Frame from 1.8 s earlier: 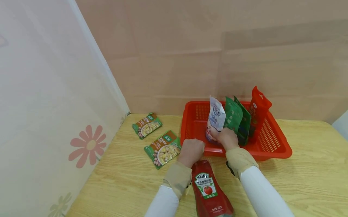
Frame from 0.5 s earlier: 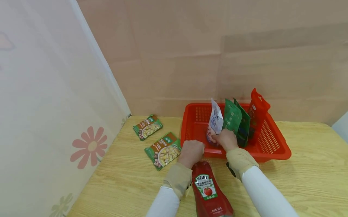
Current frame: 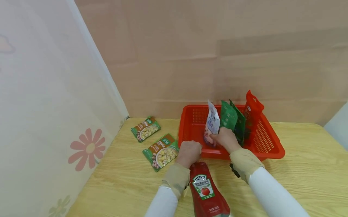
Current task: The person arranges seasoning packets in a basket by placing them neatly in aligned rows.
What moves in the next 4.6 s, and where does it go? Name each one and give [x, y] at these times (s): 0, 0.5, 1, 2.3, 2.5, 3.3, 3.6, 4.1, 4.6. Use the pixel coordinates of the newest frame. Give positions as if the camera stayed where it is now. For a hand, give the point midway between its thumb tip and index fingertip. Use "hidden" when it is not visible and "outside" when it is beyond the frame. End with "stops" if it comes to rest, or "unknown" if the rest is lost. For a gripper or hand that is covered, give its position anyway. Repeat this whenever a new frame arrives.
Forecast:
left hand: [201, 155] [201, 155] [201, 155] [201, 154] [202, 151] [197, 173] [197, 185] [202, 186] [204, 182]
right hand: [218, 137] [240, 145] [250, 161] [259, 160] stops

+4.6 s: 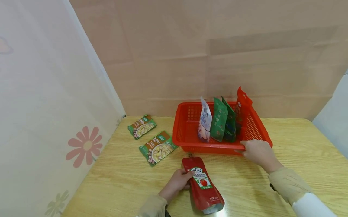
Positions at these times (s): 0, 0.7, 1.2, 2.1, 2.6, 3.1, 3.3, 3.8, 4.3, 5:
red Heinz ketchup pouch: [203, 183] [196, 183] [201, 191] [199, 174] [197, 173] [195, 170] [197, 171] [202, 177] [211, 178] [222, 160]
left hand: [197, 175] [189, 172] [196, 176] [191, 158] [190, 157] [188, 153] [190, 154] [199, 159] [198, 157] [191, 149]
right hand: [246, 153] [246, 154] [246, 153] [247, 152] [244, 154] [233, 147] [220, 152] [207, 177] [216, 178] [225, 161]

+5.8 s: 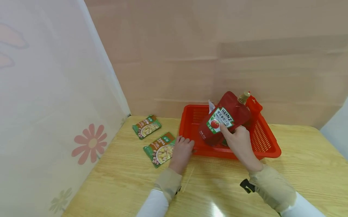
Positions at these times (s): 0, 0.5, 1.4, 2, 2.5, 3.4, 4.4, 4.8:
red Heinz ketchup pouch: [222, 121] [206, 118] [199, 122] [198, 124] [198, 125] stops
right hand: [225, 125] [211, 124] [205, 127] [203, 132] [204, 137] [206, 131] [215, 145] [233, 156]

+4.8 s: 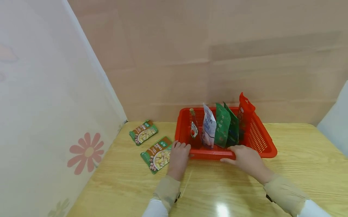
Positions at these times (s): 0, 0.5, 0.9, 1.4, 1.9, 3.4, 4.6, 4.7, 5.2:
green and brown seasoning packet: [159, 154] [159, 154] [159, 154] [159, 154] [159, 154] [161, 152] [162, 152] [161, 152] [153, 139]
left hand: [194, 155] [194, 155] [194, 155] [196, 155] [192, 146] [165, 159] [160, 158] [159, 157] [154, 151]
right hand: [229, 158] [245, 159] [246, 158] [245, 159] [245, 159] [245, 159] [244, 159] [244, 159] [243, 162]

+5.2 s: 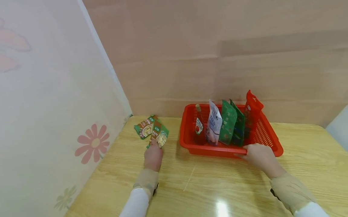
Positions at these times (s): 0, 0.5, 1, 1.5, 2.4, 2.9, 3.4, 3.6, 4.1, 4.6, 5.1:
green and brown seasoning packet: [158, 134] [157, 120] [175, 115] [188, 115] [198, 123] [197, 125] stops
left hand: [158, 146] [163, 133] [181, 124] [192, 123] [204, 139] [200, 138] [200, 136] [200, 140] stops

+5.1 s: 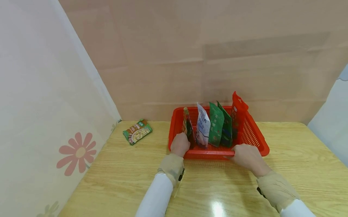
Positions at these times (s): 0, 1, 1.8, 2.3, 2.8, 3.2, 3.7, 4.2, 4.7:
green and brown seasoning packet: [187, 129] [187, 128] [175, 128] [176, 129] [179, 129] [183, 131] stops
left hand: [190, 144] [191, 128] [157, 130] [170, 127] [176, 123] [183, 125] [166, 127] [141, 137] [140, 140]

